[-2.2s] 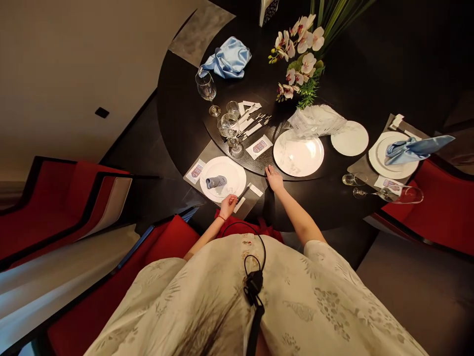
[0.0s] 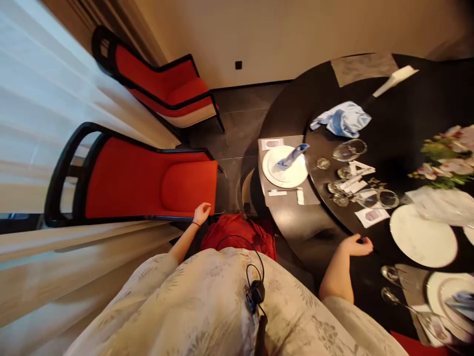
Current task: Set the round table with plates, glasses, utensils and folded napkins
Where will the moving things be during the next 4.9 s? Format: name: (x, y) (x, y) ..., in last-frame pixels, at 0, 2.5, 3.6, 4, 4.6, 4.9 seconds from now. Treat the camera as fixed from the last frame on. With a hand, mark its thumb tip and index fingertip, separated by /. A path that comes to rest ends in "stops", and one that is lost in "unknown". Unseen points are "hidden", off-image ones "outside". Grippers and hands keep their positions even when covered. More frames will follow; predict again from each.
white chopstick rest: hidden hidden (351, 168) (400, 166) outside (468, 267)
left hand: (210, 207)/(210, 205) (357, 186)/(353, 186) unknown
right hand: (357, 235)/(363, 231) (316, 292)/(309, 287) (371, 337)/(361, 333) outside outside outside

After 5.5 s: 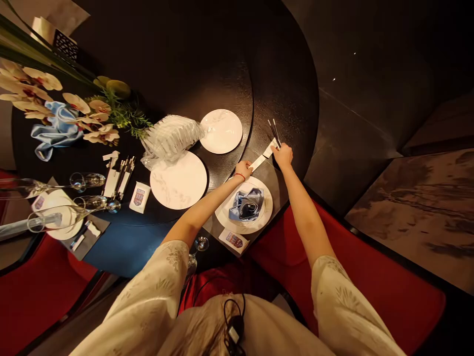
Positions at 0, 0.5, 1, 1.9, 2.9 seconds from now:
chopsticks in paper sleeve with long spoon: (276, 134) (261, 175) (261, 178) (268, 182) (269, 185)
right hand: (273, 146)/(279, 149) (267, 183)/(268, 179) (268, 186)/(270, 180) (272, 188)/(280, 179) (277, 191)/(277, 189)

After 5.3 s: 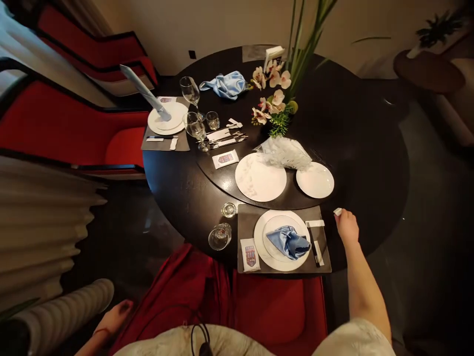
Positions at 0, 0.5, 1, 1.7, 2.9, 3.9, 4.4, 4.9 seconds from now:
clear wine glass: (190, 94) (190, 94) (190, 94) (190, 94) (190, 94) (190, 94) (193, 95) (169, 68)
small glass jug: (213, 121) (213, 121) (213, 121) (213, 121) (213, 121) (213, 121) (216, 123) (191, 81)
white chopstick rest: (338, 212) (219, 173) (226, 170) stops
right hand: (335, 215)/(338, 211) (218, 177)/(220, 172) unknown

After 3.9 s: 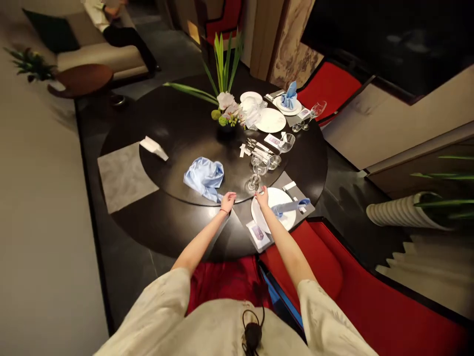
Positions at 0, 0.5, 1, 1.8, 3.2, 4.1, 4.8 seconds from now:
dark round turntable: (218, 138) (218, 138) (218, 138) (218, 138) hidden (210, 131) (206, 128)
clear wine glass: (253, 185) (255, 181) (235, 242) (236, 231) stops
small glass jug: (256, 161) (258, 160) (227, 214) (231, 215) stops
clear wine glass: (286, 143) (286, 143) (286, 143) (286, 143) hidden (160, 166) (122, 140)
small glass jug: (273, 162) (273, 162) (273, 162) (273, 162) (273, 162) (273, 162) (152, 148)
left hand: (234, 197)/(235, 195) (260, 168)/(256, 157) (229, 223)/(230, 209) (144, 251)/(149, 245) unknown
right hand: (255, 190)/(257, 185) (251, 184)/(250, 184) (233, 240)/(230, 241) (167, 244)/(170, 232) (131, 145)/(130, 143) (168, 171)/(175, 175) unknown

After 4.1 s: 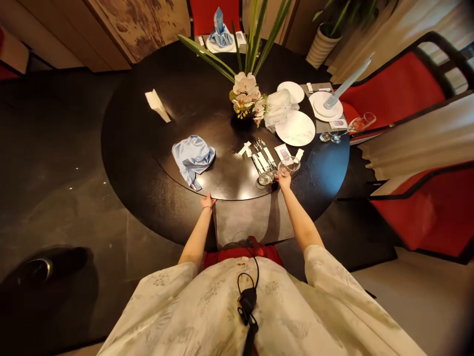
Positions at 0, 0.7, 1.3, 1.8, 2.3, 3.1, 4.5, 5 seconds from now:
clear wine glass: (288, 166) (241, 201) (194, 236) (185, 231) stops
small glass jug: (264, 179) (244, 183) (199, 203) stops
large white plate: (295, 128) (295, 128) (295, 128) (295, 128) (298, 140) (275, 224) (253, 222) (252, 220)
small white plate: (291, 93) (291, 93) (291, 93) (291, 93) (291, 93) (291, 93) (291, 93) (300, 103)
left hand: (208, 191)/(207, 196) (248, 190)/(241, 177) (204, 208)/(198, 198) (160, 235)/(158, 234) (212, 267)/(210, 265) unknown

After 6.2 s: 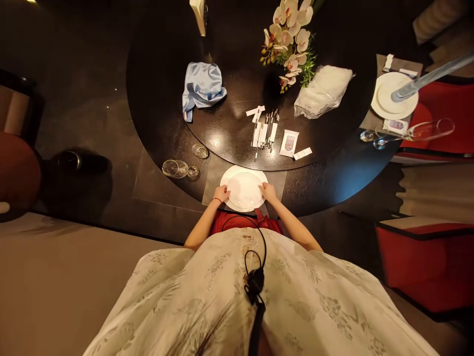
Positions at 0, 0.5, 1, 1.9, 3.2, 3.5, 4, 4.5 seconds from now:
wet wipe packet: (289, 142) (290, 142) (250, 164) (215, 193) stops
white chopstick rest: (254, 111) (254, 111) (254, 111) (255, 109) (274, 180) stops
left hand: (229, 192)/(228, 193) (230, 182)/(227, 186) (246, 168)/(246, 165) (214, 194)/(209, 189) (220, 197)/(218, 189) (220, 199)/(218, 191) (222, 197)/(220, 190) (222, 190)/(221, 183)
right hand: (259, 186)/(261, 190) (287, 146)/(299, 142) (251, 166)/(252, 171) (252, 115)/(263, 109) (280, 183)/(277, 180) (284, 186)/(283, 180) (278, 163)/(278, 159) unknown

